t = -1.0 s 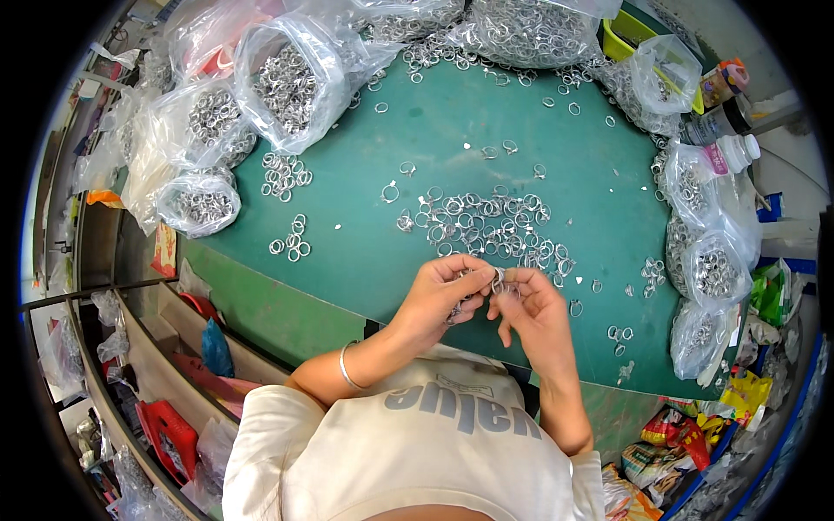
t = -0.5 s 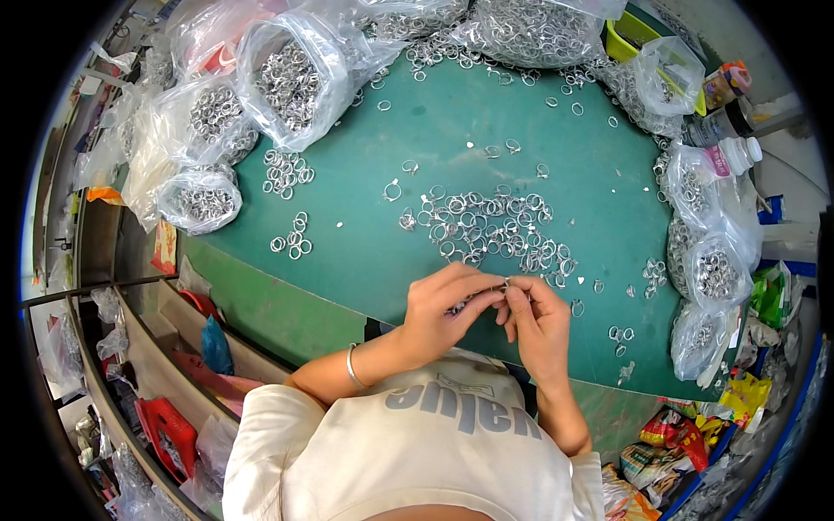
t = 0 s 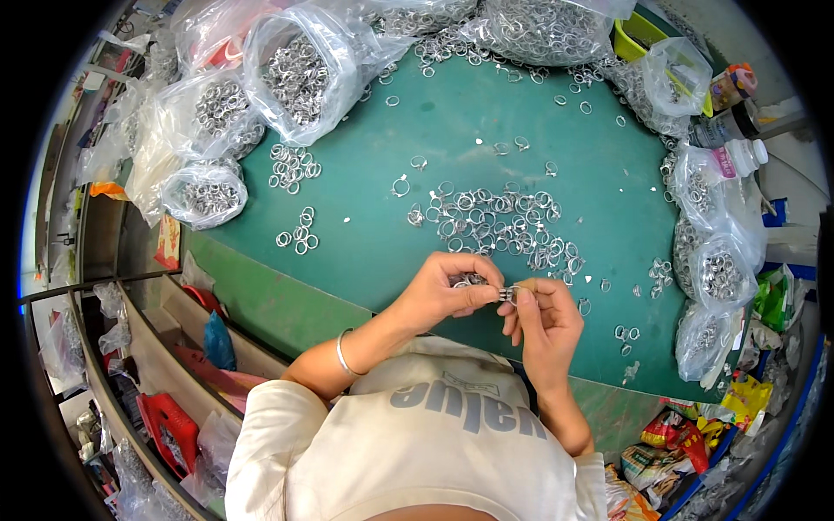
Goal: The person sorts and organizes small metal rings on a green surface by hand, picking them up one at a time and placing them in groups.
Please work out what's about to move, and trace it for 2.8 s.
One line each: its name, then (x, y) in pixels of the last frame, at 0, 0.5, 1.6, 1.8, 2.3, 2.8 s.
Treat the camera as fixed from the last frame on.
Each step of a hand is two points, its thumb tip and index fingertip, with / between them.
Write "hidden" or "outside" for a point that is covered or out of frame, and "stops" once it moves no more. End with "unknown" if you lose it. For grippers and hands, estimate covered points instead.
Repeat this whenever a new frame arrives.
bunch of silver metal rings: (469, 281) (468, 305) (460, 320) (457, 315) (453, 334) hidden
silver metal ring: (507, 294) (508, 308) (504, 322) (503, 325) (501, 323) (506, 334)
left hand: (495, 293)/(494, 290) (502, 315)/(495, 301) (494, 326)/(490, 317) (494, 327)/(488, 317) (495, 329)/(492, 318) (489, 334)/(486, 328)
right hand: (519, 292)/(517, 283) (515, 308)/(518, 297) (513, 322)/(513, 311) (514, 322)/(512, 311) (515, 325)/(516, 311) (515, 335)/(510, 319)

